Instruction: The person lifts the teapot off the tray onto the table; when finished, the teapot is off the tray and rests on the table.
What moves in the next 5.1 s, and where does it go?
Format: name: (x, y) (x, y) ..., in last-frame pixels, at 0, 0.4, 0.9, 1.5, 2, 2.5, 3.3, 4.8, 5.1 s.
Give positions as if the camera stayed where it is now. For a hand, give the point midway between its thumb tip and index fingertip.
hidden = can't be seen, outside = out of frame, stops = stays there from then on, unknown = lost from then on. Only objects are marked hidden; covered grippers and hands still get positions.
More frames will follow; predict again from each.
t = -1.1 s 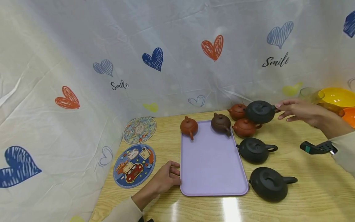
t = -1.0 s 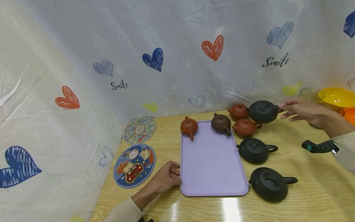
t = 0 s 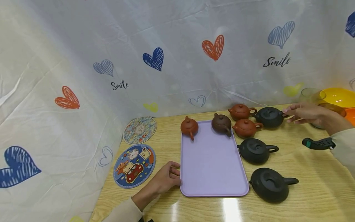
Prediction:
right hand: (283, 114) (281, 116) (280, 116) (283, 111) (271, 107) (228, 116) (198, 129) (195, 134) (198, 133)

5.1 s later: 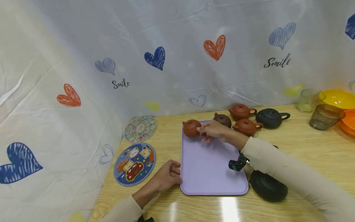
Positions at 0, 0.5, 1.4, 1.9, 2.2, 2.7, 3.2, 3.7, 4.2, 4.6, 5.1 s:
red clay teapot: (192, 128) (200, 126) (228, 128) (243, 129) (252, 128) (270, 127) (280, 132) stops
right hand: (198, 133) (209, 131) (242, 133) (257, 134) (268, 134) (285, 132) (294, 135) (294, 138) (294, 136) (295, 133) (294, 124)

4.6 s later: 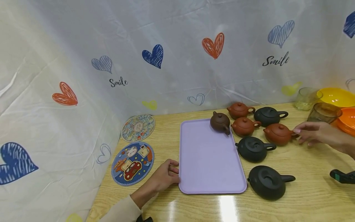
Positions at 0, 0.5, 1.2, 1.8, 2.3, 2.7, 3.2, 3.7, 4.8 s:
dark brown clay teapot: (220, 121) (220, 121) (220, 121) (218, 123) (213, 124) (213, 124) (212, 123) (213, 122) hidden
right hand: (293, 131) (292, 123) (234, 117) (222, 117) (219, 124) (218, 132) (218, 129) (220, 125) unknown

